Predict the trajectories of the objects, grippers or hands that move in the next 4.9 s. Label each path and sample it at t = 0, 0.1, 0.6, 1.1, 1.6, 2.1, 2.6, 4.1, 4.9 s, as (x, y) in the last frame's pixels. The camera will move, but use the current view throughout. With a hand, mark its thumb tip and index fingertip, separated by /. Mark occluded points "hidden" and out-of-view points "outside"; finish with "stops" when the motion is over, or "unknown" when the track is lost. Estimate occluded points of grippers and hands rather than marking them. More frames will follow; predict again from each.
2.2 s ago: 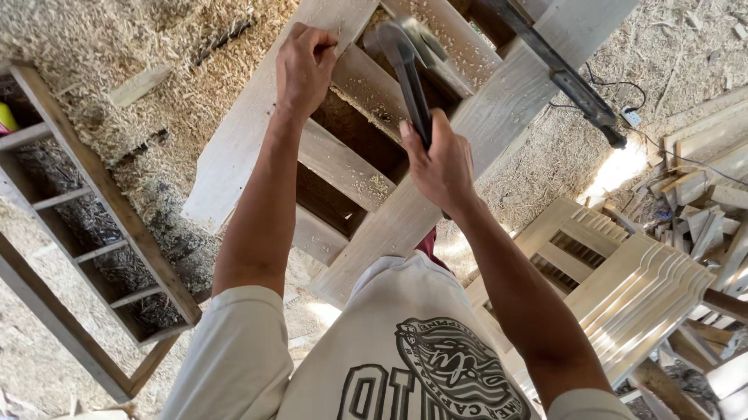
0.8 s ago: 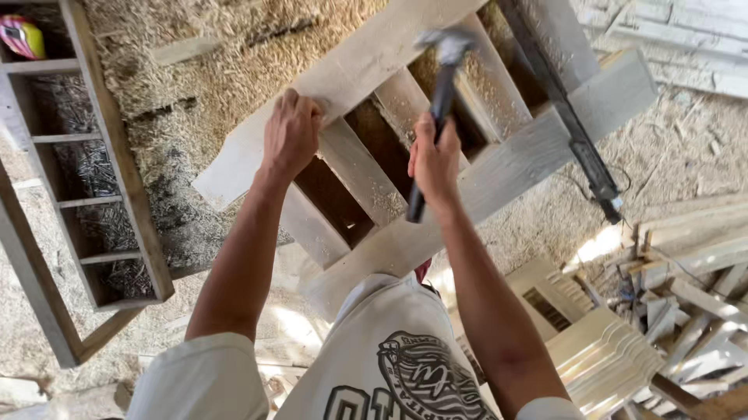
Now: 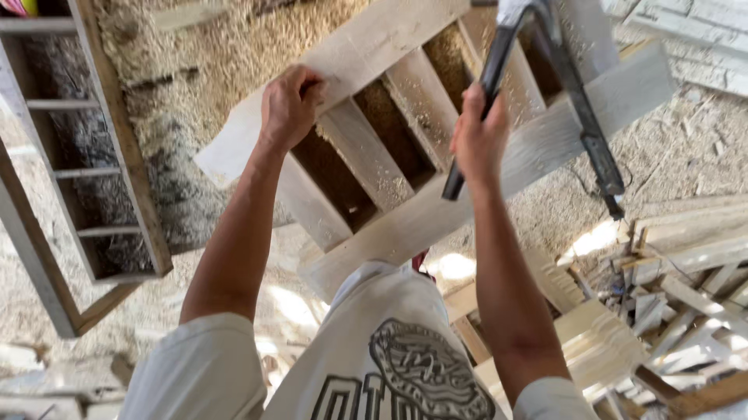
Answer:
claw hammer with black handle: (487, 87) (452, 90) (443, 79) (439, 115) (361, 247) (202, 198) stops
long metal bar clamp: (561, 64) (561, 64) (561, 64) (561, 64) (561, 64) (561, 64) (561, 64) (487, 24) (421, 23)
left hand: (320, 83)/(316, 83) (320, 81)/(316, 80) (321, 76)/(318, 75) (283, 106)/(280, 101) (120, 232)/(106, 236) (179, 292)/(194, 292) (379, 208)/(372, 203) (549, 182)/(543, 179) (467, 129)/(472, 134)
right hand: (470, 89)/(462, 102) (436, 93)/(446, 105) (428, 97)/(436, 99) (414, 136)/(422, 147) (324, 279)/(333, 280) (243, 300)/(244, 279) (554, 235)/(567, 229) (602, 204)/(593, 208) (458, 214)/(467, 219)

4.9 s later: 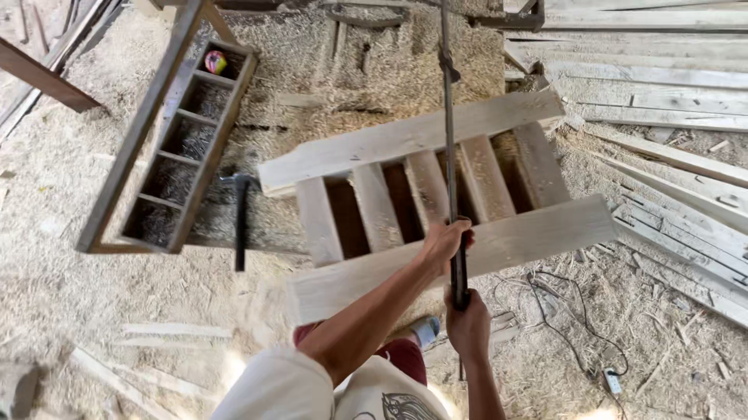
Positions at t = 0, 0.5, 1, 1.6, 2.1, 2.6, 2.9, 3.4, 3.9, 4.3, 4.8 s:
long metal bar clamp: (450, 146) (282, 130) (270, 126) stops
slatted wooden frame: (430, 192) (430, 192) (430, 192) (419, 269) (399, 289) (435, 413) outside outside outside outside outside
left hand: (467, 219)/(471, 226) (280, 189)/(276, 193) (282, 198)/(270, 167) (311, 243)/(300, 231) (380, 260)/(385, 239) outside/(452, 407) outside outside outside (278, 392)/(277, 370) (241, 351)/(238, 343)
right hand: (446, 287)/(454, 299) (234, 246)/(235, 258) (355, 313)/(358, 317) (411, 404)/(397, 405) outside/(379, 407) outside outside outside outside outside outside

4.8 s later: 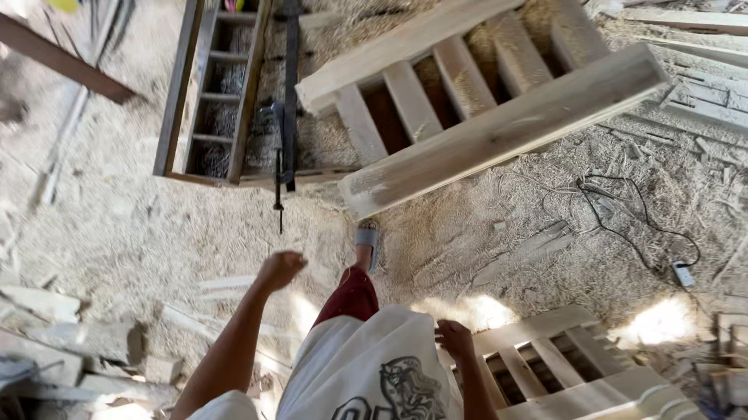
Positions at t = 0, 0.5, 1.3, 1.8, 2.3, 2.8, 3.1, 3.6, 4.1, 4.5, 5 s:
long metal bar clamp: (291, 64) (293, 83) (363, 67) (378, 95) (381, 116) (376, 112) (379, 110) (377, 108) (378, 103) (392, 111) (384, 97)
left hand: (311, 258)/(307, 256) (303, 163)/(274, 131) (413, 160)/(382, 134) (428, 231)/(438, 192) (437, 240)/(431, 239) (433, 238)/(423, 238) (429, 240)/(421, 240) (427, 241)/(424, 240) (438, 235)/(430, 235) (447, 242)/(441, 240) (277, 176)/(282, 183)
right hand: (438, 315)/(433, 317) (409, 243)/(414, 244) (408, 188)/(420, 192) (434, 222)/(439, 213) (420, 273)/(435, 262) (446, 273)/(446, 274) (479, 273)/(475, 266) (422, 273)/(434, 272) (431, 283)/(458, 262) (449, 284)/(457, 264) (323, 206)/(334, 199)

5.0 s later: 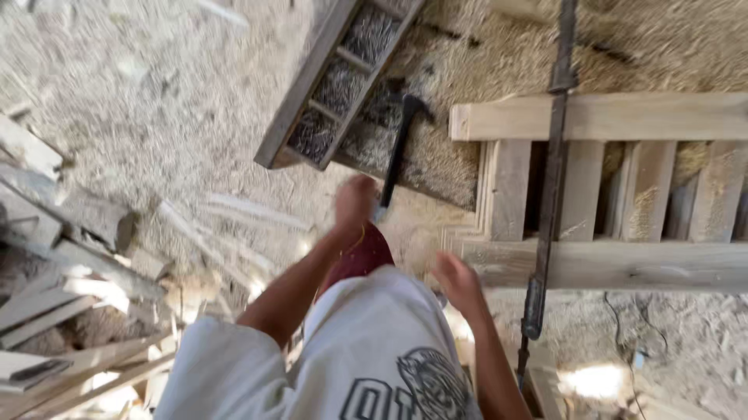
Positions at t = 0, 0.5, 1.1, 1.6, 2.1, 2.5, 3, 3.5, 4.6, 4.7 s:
claw hammer with black handle: (399, 149) (410, 152) (456, 256) (477, 276) (469, 295) (485, 338) (496, 390) (492, 381) (502, 405) (502, 391)
handful of small nails: hidden hidden hidden hidden (358, 137) (599, 116) (598, 121) (592, 122) stops
left hand: (378, 184)/(378, 189) (328, 151)/(321, 145) (330, 161)/(325, 149) (321, 147)/(313, 151) (368, 138)/(365, 133) (593, 128)/(584, 127) (608, 117)/(608, 112) (575, 128)/(579, 125) (588, 146)/(587, 143) (540, 197)/(539, 196)
right hand: (430, 263)/(437, 247) (381, 174)/(387, 190) (433, 306)/(434, 315) (451, 321)/(447, 333) (442, 339)/(436, 346) (451, 382)/(443, 385) (454, 411)/(442, 417) (453, 407)/(442, 416) (462, 397)/(465, 392) (484, 383)/(484, 376)

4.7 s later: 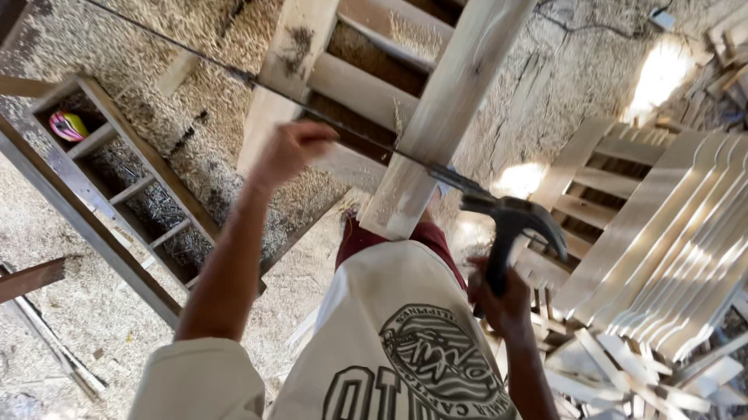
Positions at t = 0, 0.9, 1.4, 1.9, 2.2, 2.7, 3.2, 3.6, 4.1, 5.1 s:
claw hammer with black handle: (498, 257) (426, 213) (417, 192) (437, 209) (427, 216) (416, 219) (414, 225) (416, 230) (414, 224) (331, 156)
left hand: (328, 140)/(332, 136) (388, 175)/(392, 154) (384, 167)/(388, 140) (312, 92)/(307, 91) (295, 64)/(298, 67) (306, 65)/(303, 53) (299, 58)/(306, 41) (303, 60)/(296, 71) (273, 124)/(268, 122) (279, 120)/(282, 119)
right hand: (472, 275)/(473, 267) (417, 238)/(427, 230) (412, 221)/(425, 210) (423, 225)/(431, 227) (416, 226)/(423, 225) (409, 234)/(416, 236) (404, 236)/(416, 238) (408, 236)/(421, 234) (407, 236)/(419, 237) (323, 182)/(337, 182)

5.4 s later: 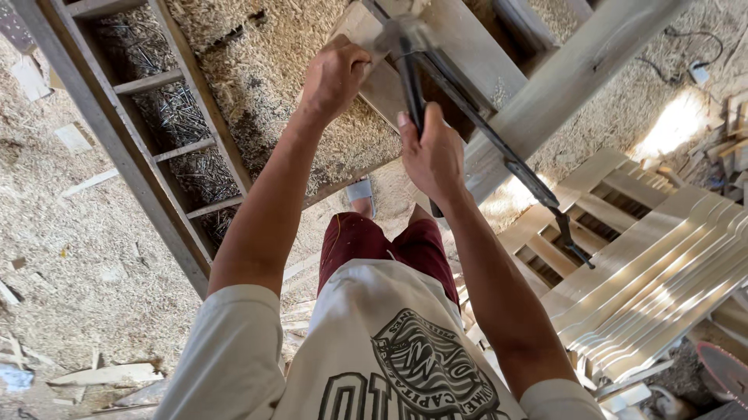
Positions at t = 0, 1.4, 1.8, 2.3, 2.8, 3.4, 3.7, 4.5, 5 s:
long metal bar clamp: (450, 87) (450, 87) (404, 42) (432, 63) (463, 71) (527, 58) (541, 43) outside outside
left hand: (367, 53)/(368, 60) (360, 93)/(345, 48) (532, 197)/(539, 185) (531, 189)/(528, 186) (506, 191)/(501, 191) (484, 114)/(468, 96) (426, 57)/(441, 55) outside (728, 5)/(723, 12)
right hand: (401, 120)/(412, 130) (467, 153)/(484, 136) (527, 212)/(548, 221) (507, 202)/(513, 218) (529, 220)/(530, 219) (527, 203)/(528, 198) (557, 182)/(561, 177) (691, 32)/(695, 48) (665, 43)/(671, 39)

